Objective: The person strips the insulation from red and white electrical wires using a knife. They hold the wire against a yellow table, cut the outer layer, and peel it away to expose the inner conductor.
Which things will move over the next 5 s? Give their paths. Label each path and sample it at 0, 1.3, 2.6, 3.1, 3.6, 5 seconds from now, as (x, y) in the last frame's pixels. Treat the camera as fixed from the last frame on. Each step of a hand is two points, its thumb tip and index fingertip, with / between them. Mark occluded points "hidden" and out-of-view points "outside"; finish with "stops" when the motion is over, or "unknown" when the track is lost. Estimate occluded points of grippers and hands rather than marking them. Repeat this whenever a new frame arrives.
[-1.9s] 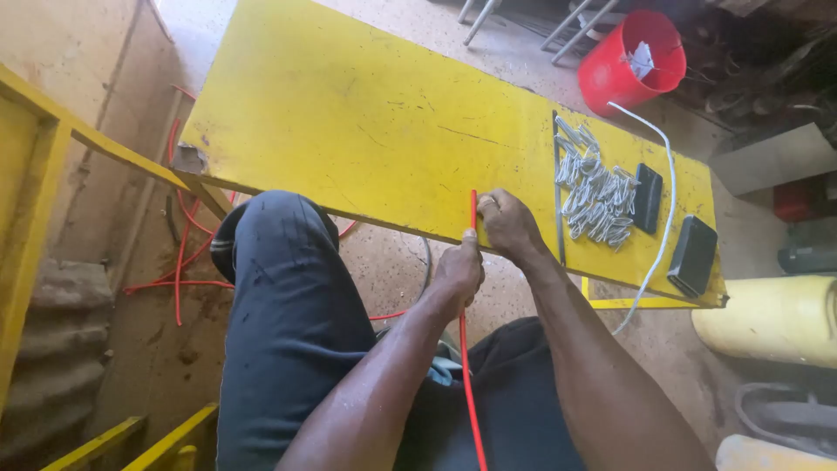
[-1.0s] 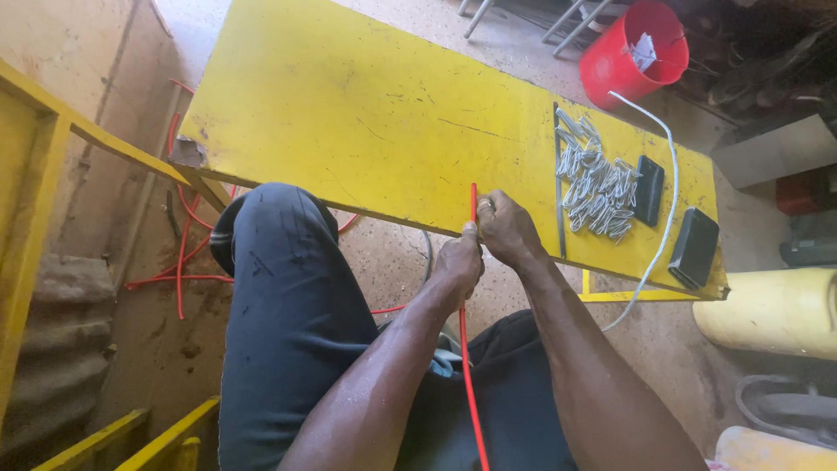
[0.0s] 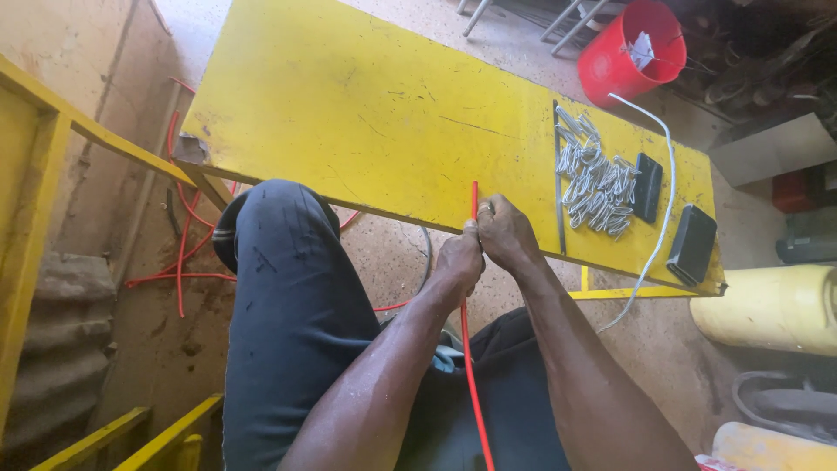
long red insulated wire: (464, 324) (463, 328) (484, 336) (497, 315) (491, 332) (497, 359)
small knife with dark handle: (483, 205) (479, 219) (518, 254) (514, 325) (506, 343) (515, 378)
left hand: (468, 224)/(481, 259) (467, 226)/(482, 262) (475, 228)/(491, 269) (485, 228)/(482, 228) (462, 217)/(472, 236) (468, 235)/(499, 266)
right hand: (485, 206)/(482, 214) (481, 222)/(478, 228) (517, 249)/(509, 252) (502, 319)/(502, 319) (490, 349)/(499, 340) (494, 381)/(499, 362)

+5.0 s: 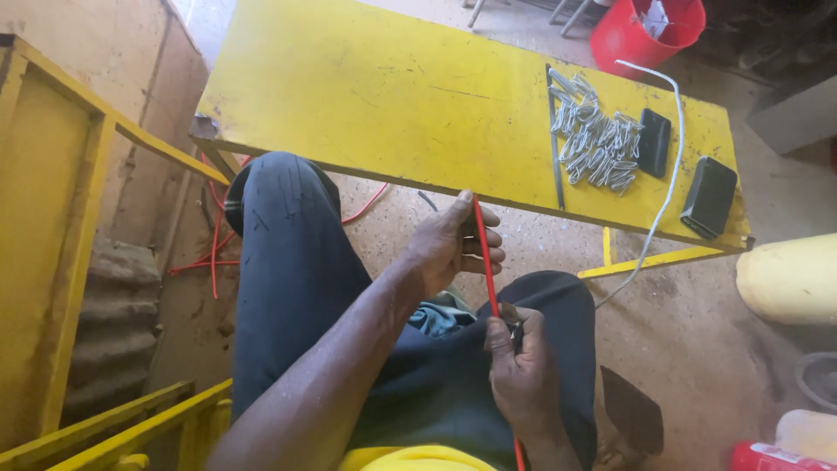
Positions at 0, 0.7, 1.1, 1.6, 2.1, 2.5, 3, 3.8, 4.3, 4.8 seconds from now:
long red insulated wire: (494, 307) (495, 322) (494, 334) (503, 331) (509, 325) (511, 325) (512, 332) (505, 334) (503, 339) (499, 326)
small knife with dark handle: (513, 326) (517, 318) (541, 260) (522, 234) (532, 233) (531, 229) (537, 233) stops
left hand: (461, 192)/(493, 221) (475, 241)/(494, 236) (486, 238)/(498, 259) (488, 237)/(498, 269) (501, 236)/(505, 270) (503, 235)/(506, 271) (510, 239)/(511, 274) (510, 236)/(506, 274) (513, 234)/(509, 274) (499, 240)/(503, 252)
right hand: (492, 329)/(498, 313) (507, 315)/(506, 309) (542, 259)/(537, 268) (515, 234)/(513, 236) (524, 238)/(523, 237) (524, 230)/(525, 236) (526, 232)/(530, 239) (538, 231)/(532, 240) (533, 228)/(536, 238) (527, 228)/(520, 237)

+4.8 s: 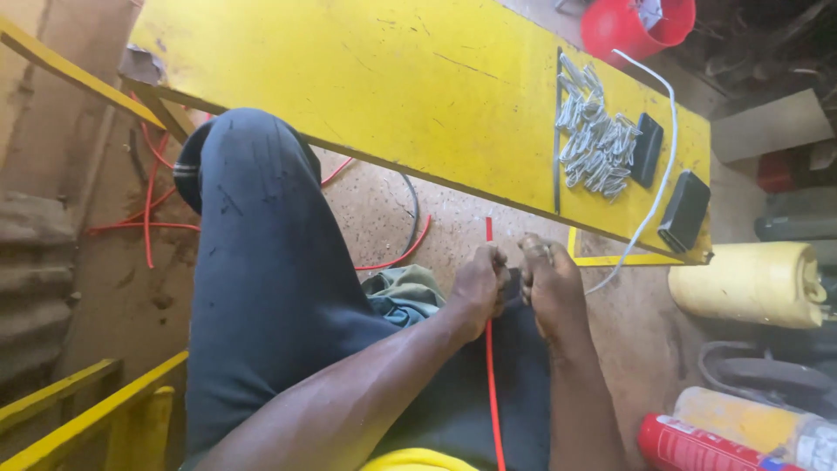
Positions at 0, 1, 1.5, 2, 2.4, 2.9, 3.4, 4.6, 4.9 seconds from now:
long red insulated wire: (489, 344) (585, 350) (574, 339) (564, 338) (563, 339) (539, 335) (481, 329) (480, 307) (480, 304)
small knife with dark handle: (543, 250) (611, 389) (607, 392) (586, 390) (581, 383) (553, 365) (553, 267) (491, 185) (490, 183)
left hand: (497, 251)/(501, 265) (563, 270)/(567, 246) (556, 267)/(562, 245) (551, 276)/(558, 240) (552, 278)/(561, 247) (531, 243)/(545, 237) (485, 223)/(504, 235) (468, 194)/(484, 221) (472, 192)/(484, 220)
right hand: (531, 244)/(521, 251) (583, 394)/(589, 375) (575, 387)/(580, 390) (557, 385)/(572, 380) (555, 380)/(566, 375) (531, 370)/(535, 361) (554, 265)/(536, 282) (493, 187)/(492, 198) (492, 185)/(490, 196)

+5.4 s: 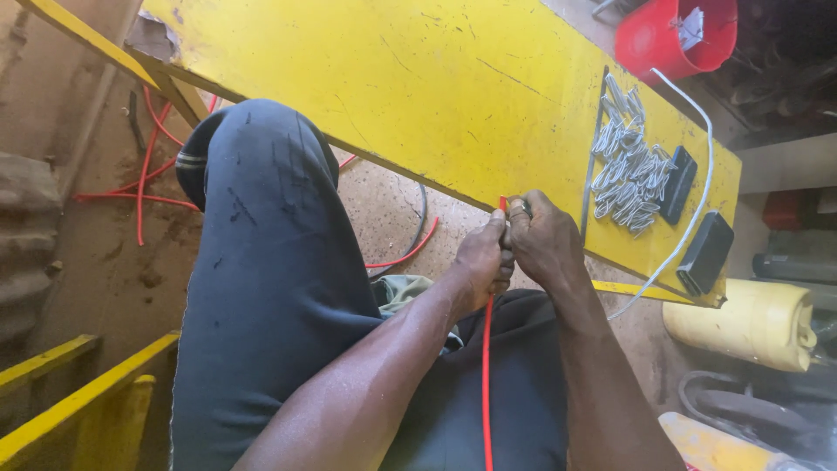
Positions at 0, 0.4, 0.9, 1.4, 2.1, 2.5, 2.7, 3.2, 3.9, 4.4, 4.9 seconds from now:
long red insulated wire: (487, 332) (481, 336) (486, 351) (487, 338) (488, 332) (490, 335) (491, 334) (492, 332) (482, 337) stops
left hand: (493, 210)/(503, 243) (493, 208)/(500, 244) (500, 248)/(496, 251) (502, 231)/(496, 267) (501, 227)/(502, 265) (508, 227)/(510, 267) (509, 230)/(519, 270) (512, 231)/(523, 282) (500, 227)/(511, 272) stops

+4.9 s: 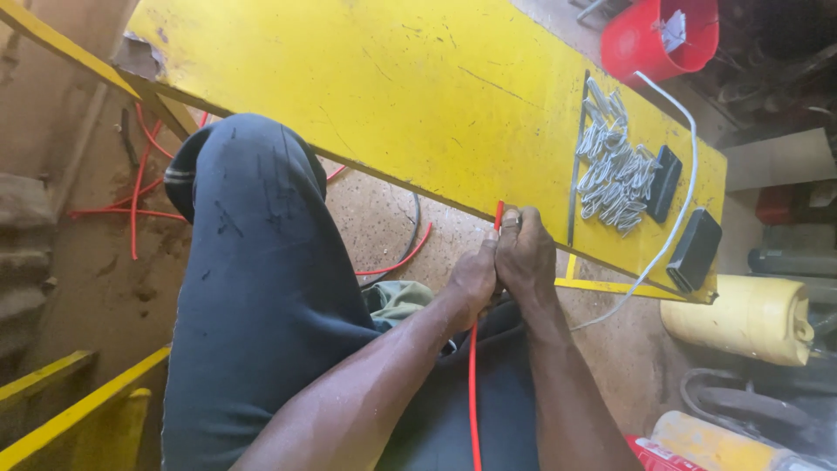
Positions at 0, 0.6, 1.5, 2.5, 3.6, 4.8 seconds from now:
long red insulated wire: (473, 336) (474, 339) (467, 347) (463, 351) (453, 361) (475, 361)
small knife with dark handle: (510, 217) (511, 216) (508, 215) (505, 221) (503, 239) (510, 173)
left hand: (487, 229)/(499, 274) (488, 229)/(494, 276) (493, 236)/(497, 275) (486, 237)/(480, 273) (480, 246)/(489, 289) (493, 251)/(491, 272)
right hand: (511, 212)/(509, 222) (514, 209)/(508, 220) (505, 215)/(506, 224) (505, 226)/(509, 227) (503, 241)/(500, 241) (507, 180)/(511, 185)

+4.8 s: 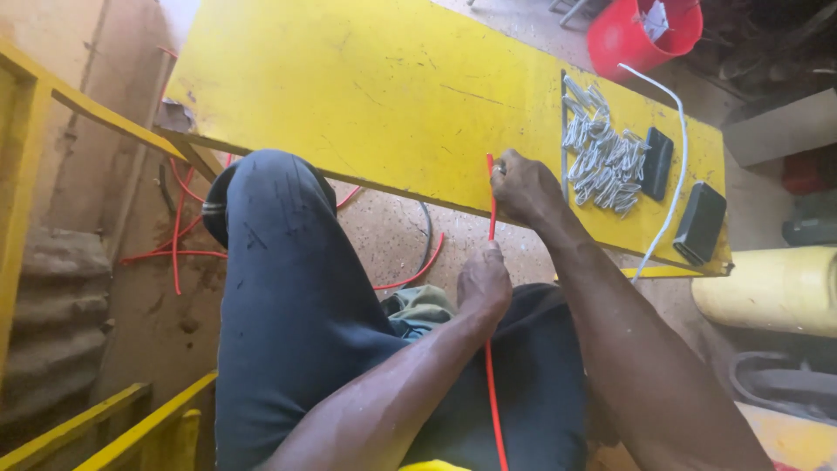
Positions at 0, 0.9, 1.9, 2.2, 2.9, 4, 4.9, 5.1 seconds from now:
long red insulated wire: (488, 345) (484, 345) (481, 345) (478, 338) (473, 338) stops
small knife with dark handle: (498, 165) (504, 177) (501, 202) (500, 209) (501, 212) (505, 202) (499, 201) (495, 208)
right hand: (495, 172)/(502, 176) (500, 183)/(505, 188) (500, 205)/(504, 208) (499, 214)/(499, 215) (501, 215)/(501, 222) (505, 200)/(501, 205) (498, 204)/(499, 210) (496, 210)/(496, 215)

